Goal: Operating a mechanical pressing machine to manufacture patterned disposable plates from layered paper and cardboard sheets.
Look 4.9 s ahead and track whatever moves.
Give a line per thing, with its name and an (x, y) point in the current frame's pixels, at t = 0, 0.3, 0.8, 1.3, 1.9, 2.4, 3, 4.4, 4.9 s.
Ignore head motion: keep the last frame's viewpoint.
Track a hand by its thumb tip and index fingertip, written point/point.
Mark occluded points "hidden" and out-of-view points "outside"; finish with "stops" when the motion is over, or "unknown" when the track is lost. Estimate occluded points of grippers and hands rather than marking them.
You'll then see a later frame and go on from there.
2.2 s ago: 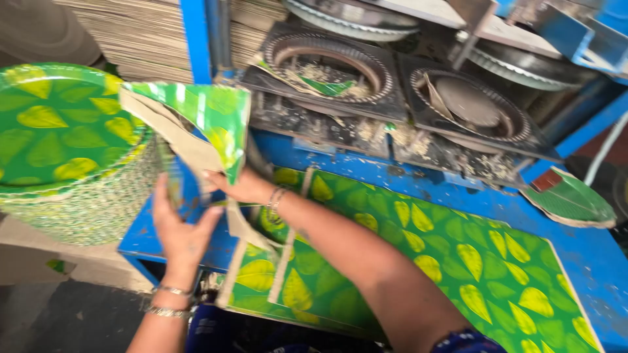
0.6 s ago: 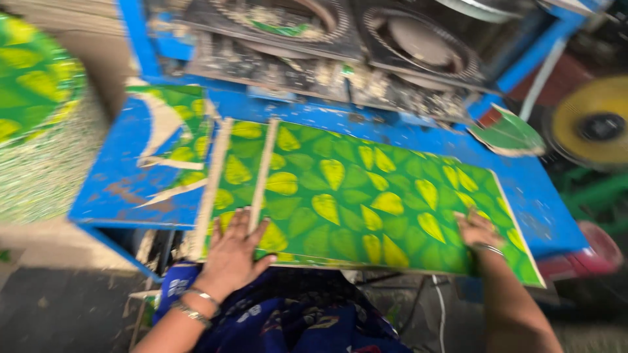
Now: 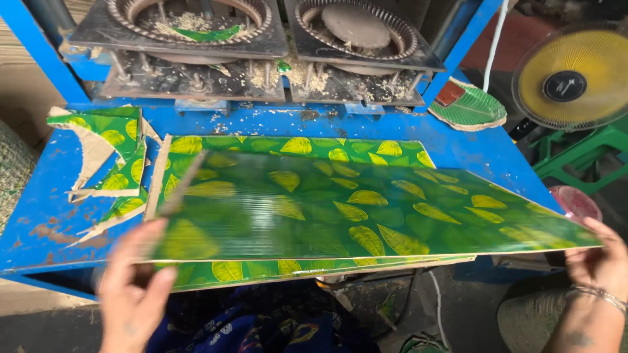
leaf-print laminated sheet: (358, 211) (329, 144) (267, 5) outside (260, 8) (263, 25) (252, 4) outside outside
small triangular green offcut: hidden hidden hidden hidden (329, 62) (311, 113) stops

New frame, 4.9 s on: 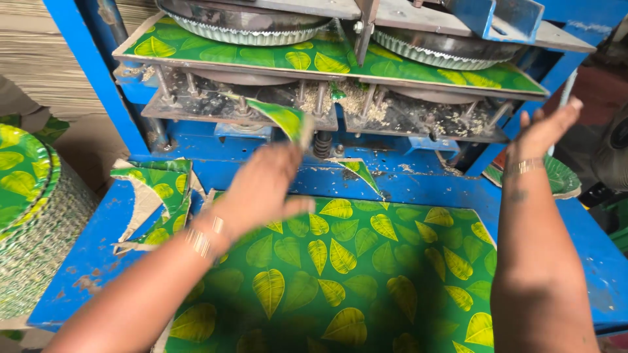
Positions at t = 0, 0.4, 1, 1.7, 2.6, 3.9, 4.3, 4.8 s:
large curved leaf-print offcut: (162, 191) (162, 191) (141, 191) hidden hidden hidden hidden hidden
leaf-print laminated sheet: (339, 275) (339, 275) (339, 275) (339, 275) (339, 275) (351, 259) (358, 260) (359, 255)
pointed leaf-print offcut: (283, 118) (197, 209) (170, 184) hidden hidden hidden hidden hidden
left hand: (312, 211)/(296, 160) (231, 262)/(217, 225) (157, 255)/(139, 231) (110, 232)/(93, 216) (171, 282)/(157, 268) (187, 317)/(179, 329) (188, 332)/(183, 336) (187, 334)/(177, 341)
right hand: (572, 106)/(565, 102) (409, 213)/(415, 196) (236, 282)/(222, 246) (272, 126)/(278, 115) (516, 316)/(535, 303) (562, 314)/(575, 326) (568, 316)/(577, 326) (583, 310)/(590, 322)

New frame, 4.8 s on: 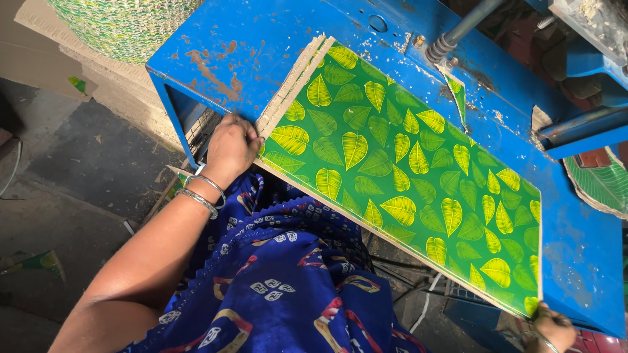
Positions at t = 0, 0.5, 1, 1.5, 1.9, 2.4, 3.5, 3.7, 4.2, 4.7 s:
leaf-print laminated sheet: (402, 172) (437, 167) (424, 182) (419, 174) (407, 168) stops
small triangular green offcut: (456, 93) (456, 93) (456, 93) (456, 93) (456, 93) (464, 82) (498, 59) (498, 59) hidden hidden
left hand: (261, 143)/(252, 143) (265, 127)/(252, 118) (294, 135)/(286, 116) (304, 126)/(306, 111) (321, 137)/(311, 115) (319, 137)/(308, 113) (317, 140)/(308, 113) (325, 125)/(317, 99) outside outside
right hand: (544, 304)/(542, 313) outside (564, 327)/(556, 314) (561, 304)/(573, 309) (464, 141)/(473, 125) (451, 102)/(484, 80) (432, 120)/(433, 109) (448, 137)/(450, 121) (578, 81)/(594, 69) outside

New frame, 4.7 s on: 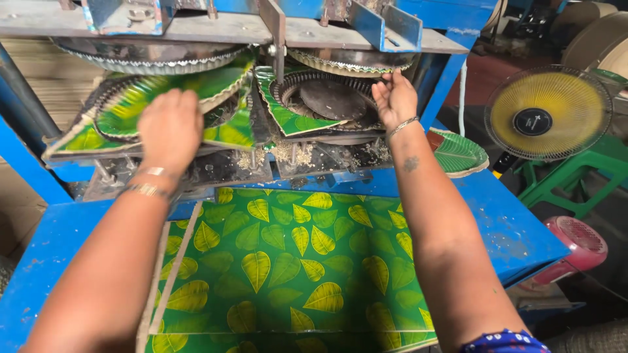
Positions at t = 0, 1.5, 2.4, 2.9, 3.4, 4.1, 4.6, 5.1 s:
leaf-print laminated sheet: (304, 260) (304, 260) (304, 260) (304, 260) (325, 238) (341, 244) (317, 239) (299, 279)
leaf-print paper plate: (172, 98) (196, 193) outside outside stops
leaf-print paper plate: (348, 67) (173, 238) outside hidden hidden hidden hidden hidden
long thin cardboard offcut: (231, 132) hidden outside (115, 254) (108, 298) stops
left hand: (193, 112)/(190, 111) (149, 327)/(115, 319) outside outside (172, 342)/(159, 327) (198, 306)/(185, 293) (116, 348)/(107, 347) outside
right hand: (398, 68)/(388, 76) (290, 234)/(289, 236) outside (147, 220)/(141, 224) (204, 285)/(204, 274) (532, 284)/(532, 282) (587, 248)/(576, 246) (410, 152)/(418, 122)

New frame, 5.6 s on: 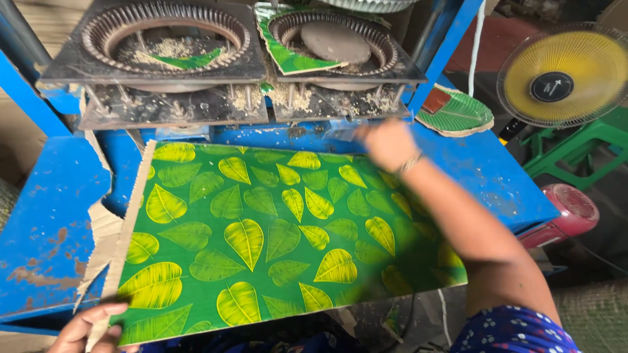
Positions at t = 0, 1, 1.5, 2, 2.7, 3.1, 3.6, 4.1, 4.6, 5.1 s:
leaf-print laminated sheet: (285, 230) (283, 224) (256, 156) (229, 83) (239, 44) (252, 42) (252, 42) (251, 45) (240, 43) (238, 25)
right hand: (370, 139)/(366, 138) (503, 253)/(470, 223) (453, 169)/(427, 149) (383, 114)/(357, 85) (385, 82)/(388, 71) (438, 70)/(435, 70) (439, 66)/(433, 69) (436, 72)/(431, 69) (435, 64)/(425, 62) (445, 45)/(433, 43)

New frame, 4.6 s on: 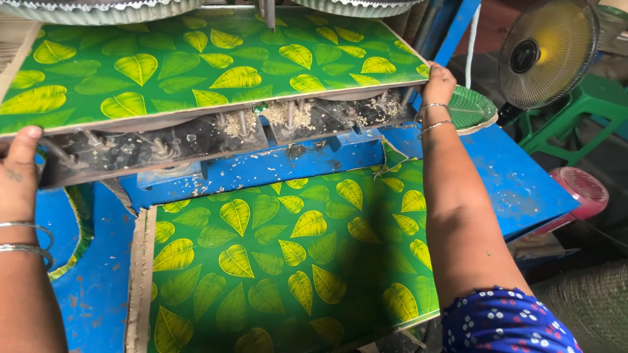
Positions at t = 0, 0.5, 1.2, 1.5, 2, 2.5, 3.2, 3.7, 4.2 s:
leaf-print laminated sheet: (226, 69) (215, 51) (243, 17) hidden hidden hidden hidden hidden hidden
long thin cardboard offcut: (78, 235) (78, 235) (78, 235) (78, 235) (75, 284) (86, 244) (193, 108) hidden hidden
small green corner offcut: (392, 157) (392, 157) (392, 157) (392, 157) (392, 157) (392, 157) (392, 157) (392, 157) (390, 130)
left hand: (36, 130)/(30, 128) outside outside outside (102, 310)/(67, 291) (76, 267)/(43, 252) (66, 271)/(28, 256) (97, 272)/(62, 258) (104, 284)/(77, 274)
right hand: (438, 63)/(426, 62) (445, 41)/(432, 40) outside (437, 83)/(446, 69) (268, 239)/(257, 208) (137, 301)/(105, 288) (230, 174)/(215, 158) (315, 132)/(311, 124) (341, 122)/(361, 104)

